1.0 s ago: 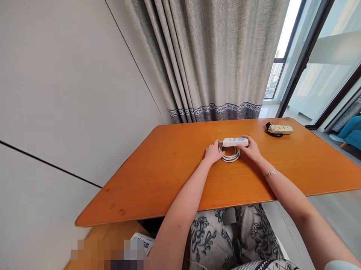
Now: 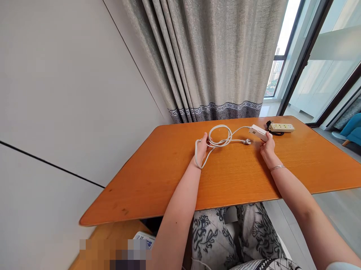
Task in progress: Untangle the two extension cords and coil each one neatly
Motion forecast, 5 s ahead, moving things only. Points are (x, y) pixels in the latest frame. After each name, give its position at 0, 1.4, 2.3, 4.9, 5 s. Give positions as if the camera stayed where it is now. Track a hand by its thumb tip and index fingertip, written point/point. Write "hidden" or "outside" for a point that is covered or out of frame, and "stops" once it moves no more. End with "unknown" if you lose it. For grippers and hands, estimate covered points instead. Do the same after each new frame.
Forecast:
white power strip with white cord: (259, 133) (259, 133) (273, 130) stops
left hand: (207, 131)/(211, 140) (203, 140)/(200, 137) (205, 145)/(210, 145) (197, 139)/(202, 138) (197, 140)/(202, 140)
right hand: (267, 132)/(266, 134) (264, 131)/(265, 135) (281, 131)/(278, 135) stops

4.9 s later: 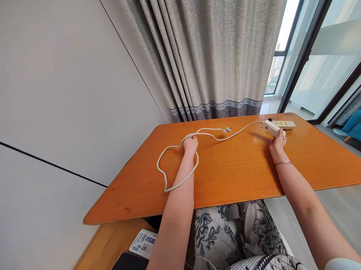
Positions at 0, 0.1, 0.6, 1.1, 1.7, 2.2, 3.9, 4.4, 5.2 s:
white power strip with white cord: (274, 128) (275, 128) (281, 127) (287, 130) (290, 132) (292, 131) hidden (310, 132) (315, 138)
left hand: (197, 137)/(202, 137) (197, 138)/(202, 138) (208, 150)/(212, 153) (188, 139)/(189, 142) (160, 141)/(163, 134) (169, 142)/(158, 134) (201, 143)/(201, 144) (204, 143)/(205, 145) (203, 141)/(204, 141)
right hand: (282, 129)/(280, 132) (283, 129)/(281, 132) (293, 130)/(288, 133) (298, 133)/(291, 134) (300, 135)/(295, 134) (294, 128)/(290, 130) unknown

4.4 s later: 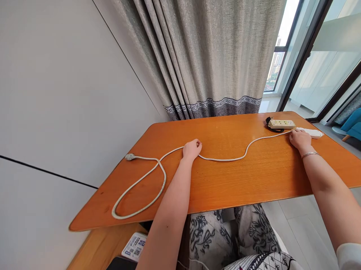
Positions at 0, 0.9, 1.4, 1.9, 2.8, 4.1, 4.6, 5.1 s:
white power strip with white cord: (310, 133) (315, 139) stops
cream power strip with black cord: (282, 124) (281, 123) (252, 123) (237, 110) (275, 102) (283, 100) (296, 109) (326, 151)
left hand: (200, 144)/(201, 145) (198, 141)/(200, 141) (210, 141)/(212, 141) (223, 143)/(223, 136) (202, 134)/(202, 139) (179, 127)/(177, 121) (185, 133)/(182, 126) (192, 136)/(190, 130)
right hand: (290, 134)/(291, 135) (273, 128)/(271, 119) (254, 128)/(255, 117) (237, 117)/(244, 100) (271, 102)/(291, 86) (278, 98)/(305, 85) (276, 113)/(287, 97) (309, 144)/(307, 143)

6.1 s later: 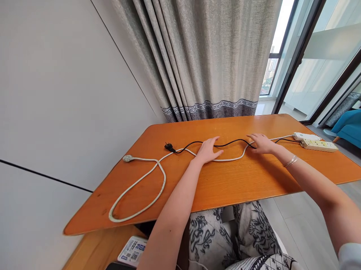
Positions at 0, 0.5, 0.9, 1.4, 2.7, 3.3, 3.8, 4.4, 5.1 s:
white power strip with white cord: (307, 137) (306, 137) (296, 140) (258, 145) (215, 150) (225, 148) (218, 156) (213, 143) (208, 123)
cream power strip with black cord: (319, 146) (319, 146) (312, 148) (270, 155) (220, 160) (232, 165) (212, 175) (206, 166) (211, 142)
left hand: (222, 152)/(219, 138) (223, 149)/(221, 153) (220, 140)/(217, 141) (202, 134)/(201, 138) (206, 135)/(204, 139) (217, 147)/(216, 147) (207, 136)/(207, 139) (187, 124)/(195, 132) (190, 105)/(196, 117)
right hand: (252, 149)/(247, 136) (244, 149)/(242, 148) (237, 125)/(241, 131) (244, 53)/(241, 78) (260, 103)/(261, 106) (278, 54)/(280, 71) unknown

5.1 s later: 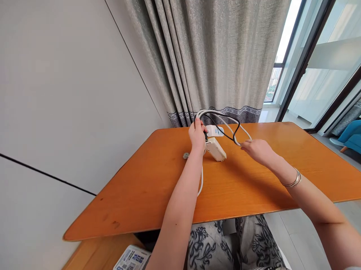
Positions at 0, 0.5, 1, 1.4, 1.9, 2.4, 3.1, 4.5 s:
white power strip with white cord: (215, 131) (225, 132) (234, 139) (234, 147) (232, 149) (230, 153) (236, 157) (232, 162)
cream power strip with black cord: (216, 149) (223, 154) (230, 154) (223, 153) (217, 149) (222, 137) (203, 148) (197, 151)
left hand: (198, 113)/(202, 124) (215, 120)/(228, 139) (242, 147)/(240, 142) (234, 144)/(232, 143) (229, 140)/(226, 137) (226, 137)/(219, 129) (229, 142)/(230, 140) (228, 143)/(228, 144)
right hand: (243, 148)/(243, 150) (223, 154)/(226, 158) (245, 114)/(239, 119) (238, 123)/(234, 124) (235, 134)/(234, 135) (234, 133)/(234, 134) (233, 133)/(235, 132) (230, 143)/(231, 132)

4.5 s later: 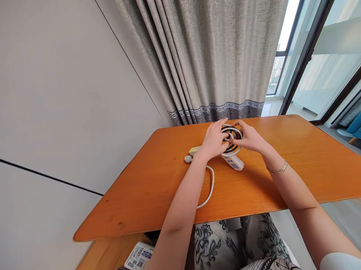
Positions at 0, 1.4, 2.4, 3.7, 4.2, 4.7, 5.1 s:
white power strip with white cord: (233, 160) (246, 159) (247, 167) (253, 152) (241, 155) (244, 162) (242, 161)
cream power strip with black cord: (197, 151) (230, 143) (223, 165) (232, 146) (222, 146) (238, 136) (224, 148)
left hand: (229, 141)/(229, 142) (245, 152)/(239, 123) (228, 137)/(236, 130) (205, 117)/(203, 120) (217, 119)/(217, 118) (244, 137)/(242, 132) (217, 134)/(214, 123)
right hand: (230, 142)/(231, 129) (240, 120)/(241, 123) (255, 122)/(249, 128) (263, 109)/(261, 104) (233, 129)/(236, 116) (242, 122)/(245, 117) (245, 120)/(249, 116)

